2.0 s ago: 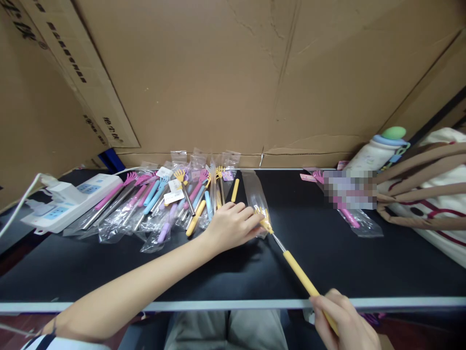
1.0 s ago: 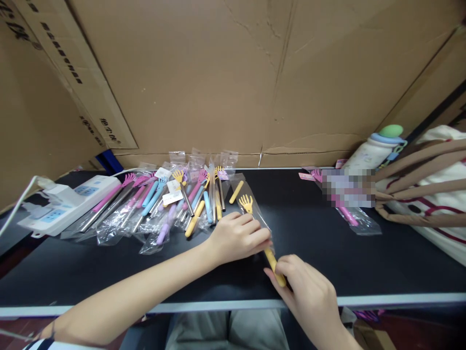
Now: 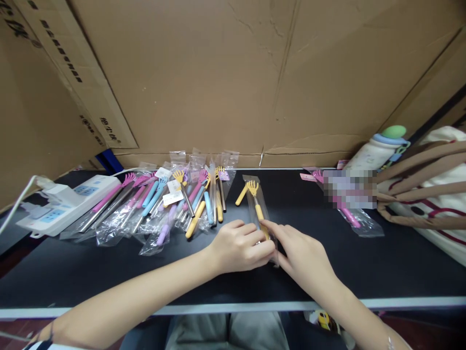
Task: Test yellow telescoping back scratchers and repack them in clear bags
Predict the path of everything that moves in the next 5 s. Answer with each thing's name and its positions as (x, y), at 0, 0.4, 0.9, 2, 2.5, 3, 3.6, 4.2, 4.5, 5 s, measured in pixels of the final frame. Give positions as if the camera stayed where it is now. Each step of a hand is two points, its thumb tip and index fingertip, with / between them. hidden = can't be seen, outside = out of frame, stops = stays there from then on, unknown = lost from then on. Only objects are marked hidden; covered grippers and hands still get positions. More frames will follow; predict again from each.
yellow telescoping back scratcher: (261, 217) (263, 214) (265, 202) (244, 198) (249, 203) (251, 202) (245, 193) (249, 195) (251, 194) (254, 199)
clear plastic bag: (260, 217) (262, 214) (265, 206) (245, 197) (250, 200) (253, 201) (247, 188) (252, 189) (252, 187) (256, 189)
left hand: (274, 247)/(261, 248) (273, 244)/(266, 240) (262, 220)/(260, 211) (252, 207)/(246, 193) (261, 215)/(255, 210) (264, 220)/(260, 204) (262, 217)/(253, 191) (259, 224)/(252, 196) (259, 224)/(253, 196) (258, 229)/(256, 199)
right hand: (272, 242)/(263, 223) (272, 237)/(263, 228) (273, 232)/(271, 226) (262, 237)/(254, 222) (268, 229)/(262, 231) (271, 226)/(269, 231) (274, 217)/(273, 204) (267, 223)/(266, 214) (268, 220)/(268, 216) (265, 225)/(265, 210)

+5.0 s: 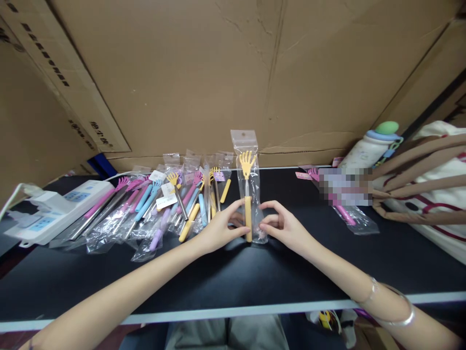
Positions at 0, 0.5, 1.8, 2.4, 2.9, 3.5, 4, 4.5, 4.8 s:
yellow telescoping back scratcher: (248, 199) (247, 199) (273, 201) (255, 202) (256, 198) (250, 199) (253, 193) (255, 202) (244, 213)
clear plastic bag: (249, 190) (248, 194) (283, 185) (254, 195) (255, 190) (249, 193) (252, 185) (255, 195) (243, 210)
left hand: (252, 230)/(250, 200) (251, 229)/(244, 193) (257, 231)/(248, 227) (254, 230)/(243, 228) (251, 222)/(245, 226) (251, 224)/(245, 228) (248, 217)/(243, 210) (253, 231)/(252, 228) (258, 250)/(252, 244)

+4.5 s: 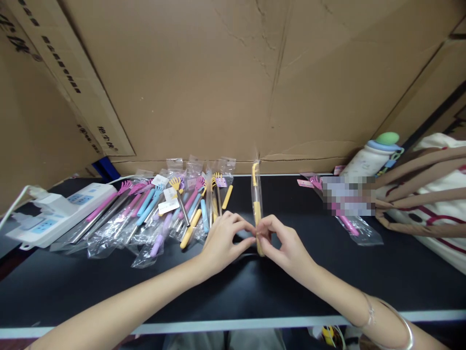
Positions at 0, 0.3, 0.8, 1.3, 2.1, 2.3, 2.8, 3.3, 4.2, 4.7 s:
yellow telescoping back scratcher: (257, 209) (245, 220) (251, 224) (254, 235) stops
clear plastic bag: (257, 202) (245, 217) (249, 221) (251, 230) stops
left hand: (255, 239)/(254, 236) (260, 259)/(254, 252) (246, 243)/(236, 238) (249, 256)/(253, 241) stops
right hand: (261, 237)/(259, 235) (262, 247)/(257, 244) (251, 245)/(250, 242) (265, 220)/(262, 219) (264, 229)/(262, 228) stops

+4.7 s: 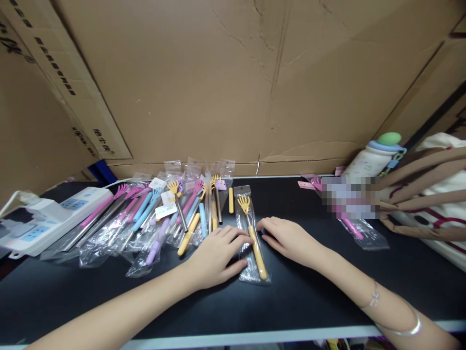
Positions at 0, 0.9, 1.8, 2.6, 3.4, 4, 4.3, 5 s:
yellow telescoping back scratcher: (253, 237) (253, 237) (250, 236) (256, 231) (255, 240) (253, 269) (255, 262) (260, 272)
clear plastic bag: (250, 234) (250, 234) (251, 232) (258, 227) (258, 233) (251, 261) (252, 257) (255, 268)
small pink and white tag: (305, 185) (305, 185) (305, 185) (305, 185) (305, 185) (305, 185) (303, 184) (280, 202)
left hand: (247, 260)/(254, 245) (246, 260)/(254, 243) (258, 288)/(254, 244) (242, 248)/(249, 231) (243, 255)/(242, 252) (243, 291)/(247, 286) (246, 278)/(252, 278) (260, 297)/(274, 296)
right hand: (266, 235)/(261, 234) (265, 234)/(260, 234) (260, 249)/(255, 237) (257, 245)/(253, 231) (246, 265)/(251, 253) (260, 262)/(255, 264) (300, 182)/(296, 179) (281, 201)/(276, 201)

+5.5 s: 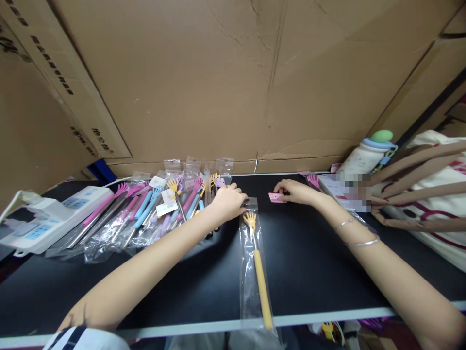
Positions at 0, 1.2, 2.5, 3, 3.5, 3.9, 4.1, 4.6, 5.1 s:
small pink and white tag: (277, 197) (259, 189) (248, 187) (249, 189) stops
left hand: (244, 208)/(246, 199) (246, 205)/(242, 199) (242, 184)/(244, 188) (239, 191)/(245, 185) stops
right hand: (279, 199)/(275, 195) (266, 191)/(263, 191) (252, 189)/(250, 184) stops

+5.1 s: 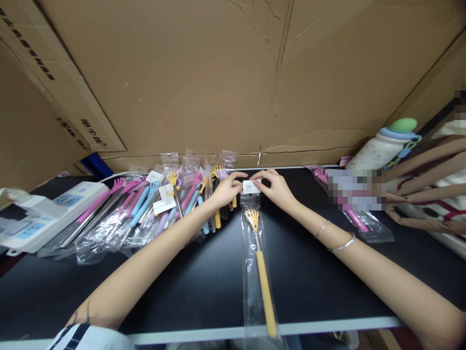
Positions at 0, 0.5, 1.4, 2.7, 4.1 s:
small pink and white tag: (251, 187) (250, 190) (248, 194) (249, 197) (253, 199)
left hand: (240, 187)/(248, 176) (240, 187)/(248, 176) (240, 186)/(248, 175) (241, 187)/(246, 176) (246, 196)/(251, 186)
right hand: (254, 182)/(250, 182) (253, 185)/(251, 185) (254, 189)/(251, 188) (253, 194)/(252, 190) (256, 199)/(254, 192)

